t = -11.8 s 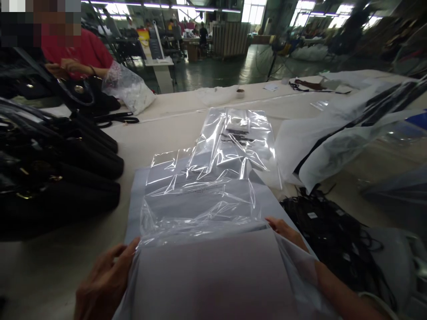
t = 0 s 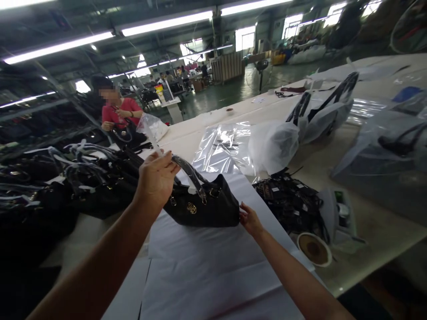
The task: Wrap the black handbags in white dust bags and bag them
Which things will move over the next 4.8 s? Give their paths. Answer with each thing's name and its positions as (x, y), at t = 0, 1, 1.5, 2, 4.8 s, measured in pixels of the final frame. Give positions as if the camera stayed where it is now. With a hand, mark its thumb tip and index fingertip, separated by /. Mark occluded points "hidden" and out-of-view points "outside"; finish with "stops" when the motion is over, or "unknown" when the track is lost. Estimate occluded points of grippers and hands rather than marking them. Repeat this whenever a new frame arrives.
white dust bag sheet: (217, 262) (217, 262) (223, 256) (222, 257) (203, 207)
left hand: (173, 154)/(167, 152) (194, 239)/(188, 216) (214, 294)/(214, 284) outside unknown
right hand: (240, 204)/(238, 207) (310, 251)/(310, 244) (252, 281)/(253, 269) (256, 308)/(259, 310) (204, 189)/(201, 180)

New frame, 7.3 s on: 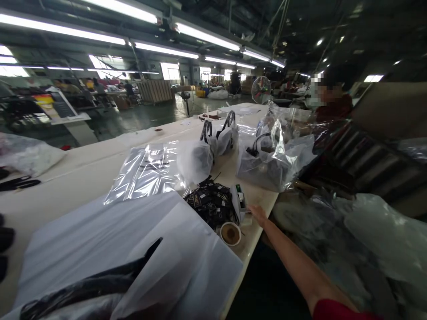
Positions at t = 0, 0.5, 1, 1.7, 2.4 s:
black handbag with gold emblem: hidden hidden outside outside (121, 316)
white dust bag sheet: hidden hidden (129, 312) outside outside
right hand: (241, 208)/(243, 207) (248, 209)/(247, 211) (249, 227)/(252, 230) outside (126, 311)/outside

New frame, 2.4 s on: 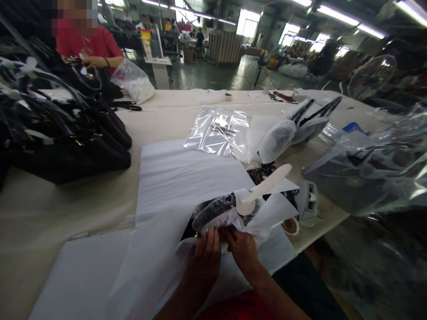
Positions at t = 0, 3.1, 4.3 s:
black handbag with gold emblem: (223, 233) (204, 194) (204, 194)
white dust bag sheet: (227, 244) (218, 196) (218, 196)
black hang tag with string: hidden (291, 201) (261, 234)
left hand: (213, 257)/(219, 236) (262, 239)/(256, 235) (224, 235)/(223, 231)
right hand: (223, 231)/(224, 243) (297, 189)/(286, 192) (274, 232)/(266, 237)

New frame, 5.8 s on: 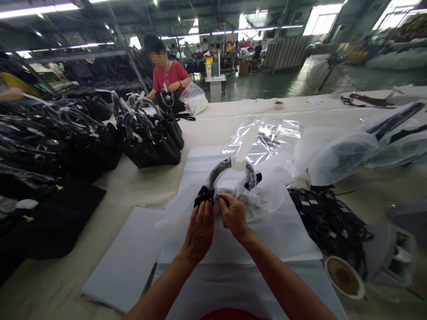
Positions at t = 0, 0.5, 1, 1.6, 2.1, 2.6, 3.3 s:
white dust bag sheet: (240, 203) (249, 200) stops
black hang tag with string: (226, 222) (225, 221) (224, 220) hidden hidden (236, 247) (226, 220)
left hand: (208, 223)/(216, 206) (208, 199)/(214, 198) (203, 196)/(206, 195) (207, 206)/(209, 209) (202, 199)/(203, 205) (208, 215)/(207, 222) (213, 229)/(206, 232)
right hand: (219, 197)/(215, 198) (216, 198)/(214, 202) (216, 200)/(214, 197) (218, 203)/(215, 205) (217, 200)/(214, 201) (219, 217)/(213, 206) (224, 228)/(222, 221)

